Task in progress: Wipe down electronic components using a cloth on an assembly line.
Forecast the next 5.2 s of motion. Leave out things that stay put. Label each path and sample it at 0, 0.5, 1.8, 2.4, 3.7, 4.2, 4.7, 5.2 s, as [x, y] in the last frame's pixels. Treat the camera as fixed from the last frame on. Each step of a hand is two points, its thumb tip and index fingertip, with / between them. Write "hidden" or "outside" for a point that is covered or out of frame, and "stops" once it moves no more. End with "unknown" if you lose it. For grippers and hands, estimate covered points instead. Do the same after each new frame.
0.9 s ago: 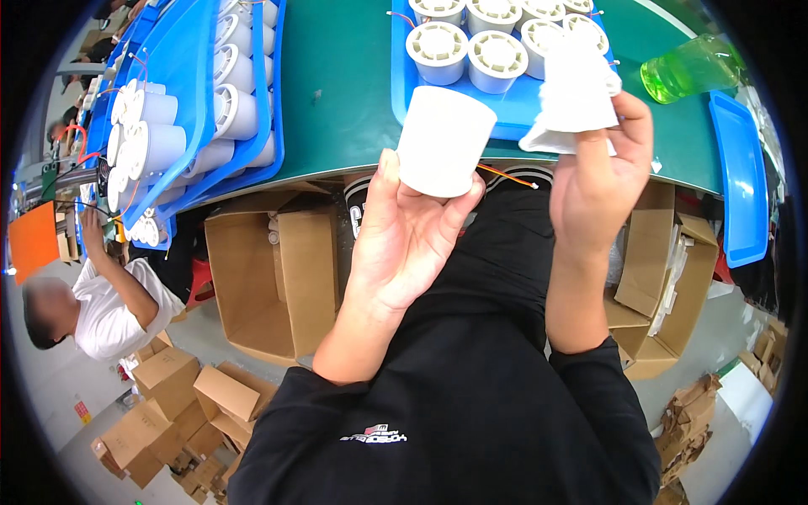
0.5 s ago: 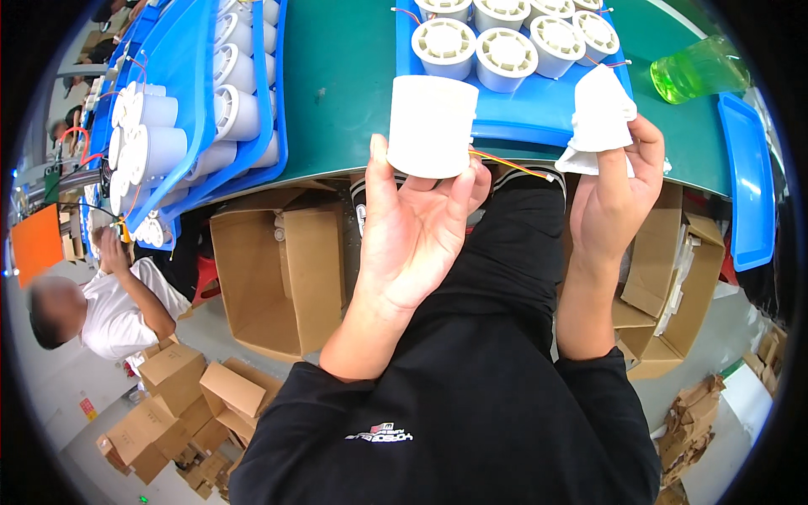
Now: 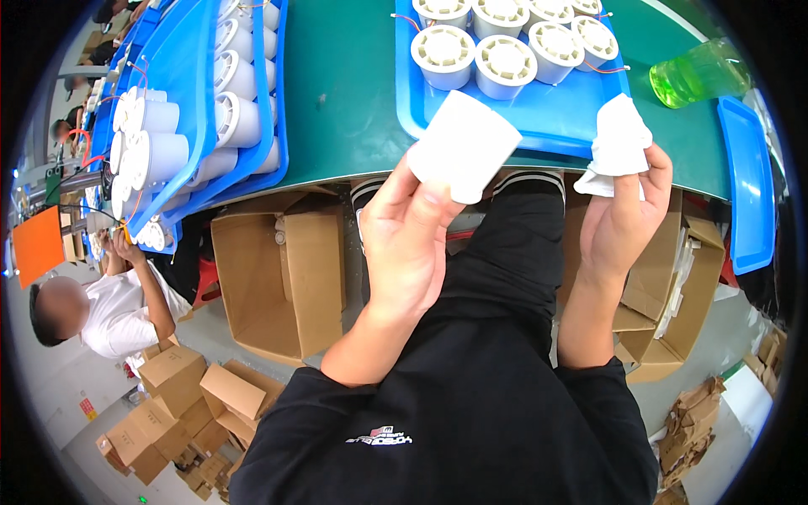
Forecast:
white cylindrical component with wires: [463, 145] [519, 171] [602, 104] [601, 87] stops
white cylindrical component with wires: hidden hidden hidden hidden [386, 261] [425, 130] [434, 141] [422, 139]
white wiping cloth: [620, 143] [665, 181] [677, 231] [662, 206] hidden [482, 233] [509, 154] [566, 126]
left hand: [426, 175]/[437, 140] [529, 227]/[473, 145] [593, 110]/[614, 82] [195, 60]/[193, 8] [347, 316]/[256, 225] [440, 199]/[353, 108] [454, 199]/[408, 128] [393, 176]/[405, 132]
right hand: [624, 157]/[636, 138] [674, 198]/[682, 177] [682, 239]/[689, 227] [669, 217]/[674, 200] [416, 219]/[370, 193] [449, 196]/[458, 168] [489, 172]/[500, 128] [561, 125]/[581, 99]

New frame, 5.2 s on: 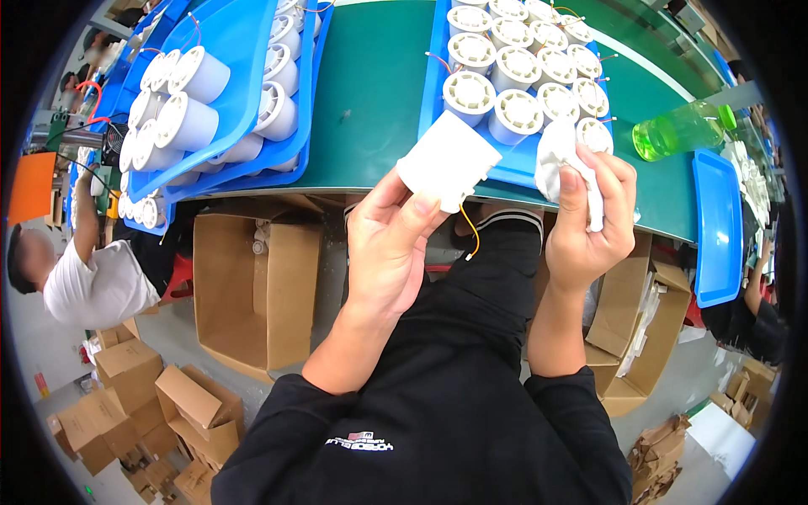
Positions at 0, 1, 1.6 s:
white cylindrical component with wires: [448, 162] [499, 213] [498, 224]
white wiping cloth: [563, 167] [603, 213] [562, 207]
left hand: [425, 187]/[430, 155] [482, 243]/[465, 216] [470, 248]/[468, 234]
right hand: [559, 166]/[578, 147] [609, 223]/[621, 200] [542, 221]/[563, 197]

